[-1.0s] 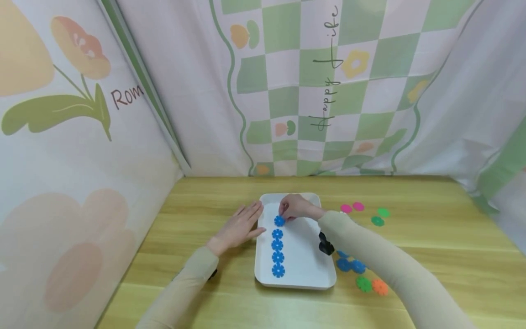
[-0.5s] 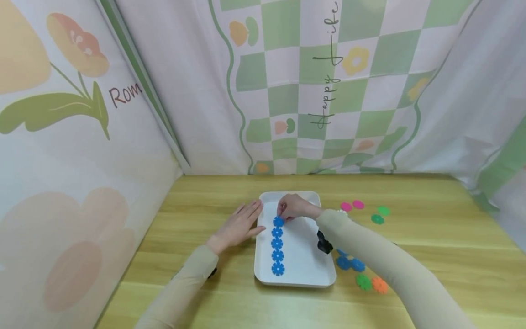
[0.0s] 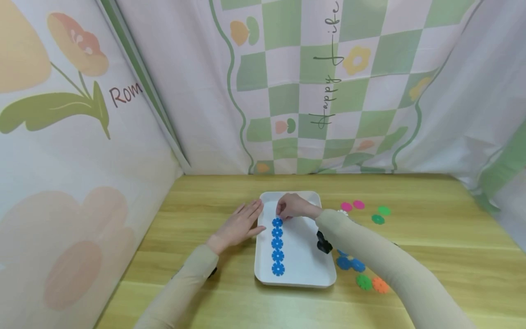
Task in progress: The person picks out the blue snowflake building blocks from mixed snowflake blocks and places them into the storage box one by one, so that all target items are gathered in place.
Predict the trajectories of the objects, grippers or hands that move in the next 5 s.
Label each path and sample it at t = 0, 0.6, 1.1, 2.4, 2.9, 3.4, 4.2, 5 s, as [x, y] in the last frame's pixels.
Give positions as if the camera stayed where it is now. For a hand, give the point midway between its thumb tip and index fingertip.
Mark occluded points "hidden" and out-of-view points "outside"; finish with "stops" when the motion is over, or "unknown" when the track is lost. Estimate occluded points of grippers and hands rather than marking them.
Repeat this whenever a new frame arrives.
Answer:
blue snowflake block: hidden hidden [354, 228] [353, 228] [354, 226] [347, 222] [322, 233] [303, 258]
right hand: [290, 216] [309, 211] [345, 215] [367, 230] [366, 225] [359, 221] [336, 230] [316, 254]

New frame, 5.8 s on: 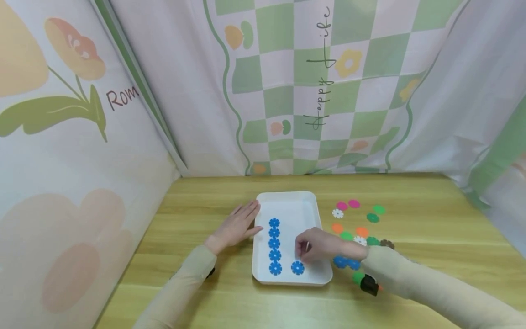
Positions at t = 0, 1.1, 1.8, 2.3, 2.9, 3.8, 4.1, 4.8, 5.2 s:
blue snowflake block: [365, 259] [365, 259] [365, 259] [365, 260] [357, 255] [318, 242] [306, 246] [298, 254] [298, 256]
right hand: [311, 258] [372, 250] [376, 260] [378, 260] [369, 251] [332, 239] [320, 242] [310, 248] [308, 250]

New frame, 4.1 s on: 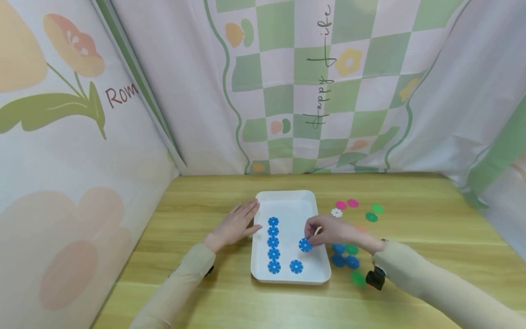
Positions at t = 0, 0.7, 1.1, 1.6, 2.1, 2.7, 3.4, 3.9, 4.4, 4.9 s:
blue snowflake block: [305, 245] [297, 253] stops
blue snowflake block: [353, 262] [353, 262] [353, 262] [353, 262] [353, 262] [353, 262] [352, 261] [352, 262] [353, 262] [342, 252]
right hand: [319, 240] [308, 247] [307, 249] [304, 248] [315, 238] [352, 249] [366, 264] [365, 264] [366, 263] [356, 249]

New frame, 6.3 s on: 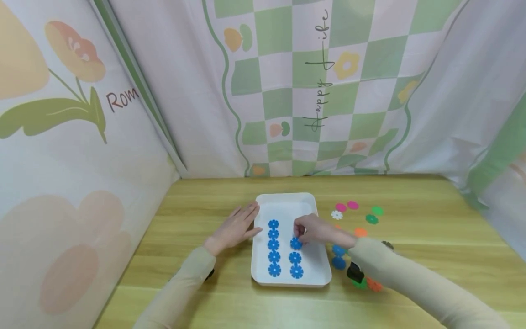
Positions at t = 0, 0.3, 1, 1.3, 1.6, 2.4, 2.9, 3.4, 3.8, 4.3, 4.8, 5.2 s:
blue snowflake block: [339, 249] [339, 249] [339, 249] [339, 249] [339, 249] [339, 249] [338, 249] [337, 249] [338, 248] [337, 241] [327, 226] [310, 223]
right hand: [308, 239] [307, 239] [304, 238] [309, 234] [322, 229] [350, 243] [351, 250] [349, 251] [350, 248] [349, 236] [339, 222] [323, 219]

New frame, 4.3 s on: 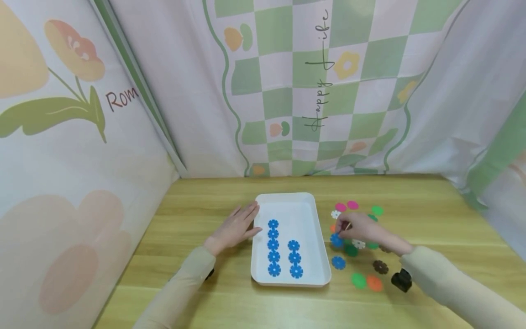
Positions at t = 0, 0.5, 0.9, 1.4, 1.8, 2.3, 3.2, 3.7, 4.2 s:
blue snowflake block: [337, 240] [326, 226] [310, 223] [297, 228] [295, 232] stops
right hand: [349, 236] [338, 222] [323, 219] [310, 223] [308, 227] [306, 229] [325, 227] [345, 243] [348, 262]

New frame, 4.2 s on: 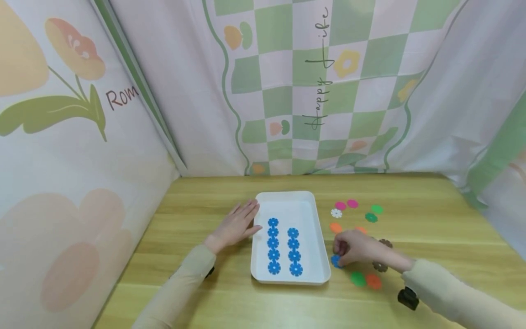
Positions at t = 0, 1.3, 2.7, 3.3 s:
blue snowflake block: [337, 260] [335, 247] [294, 219] [293, 221]
right hand: [348, 260] [347, 243] [307, 215] [307, 217]

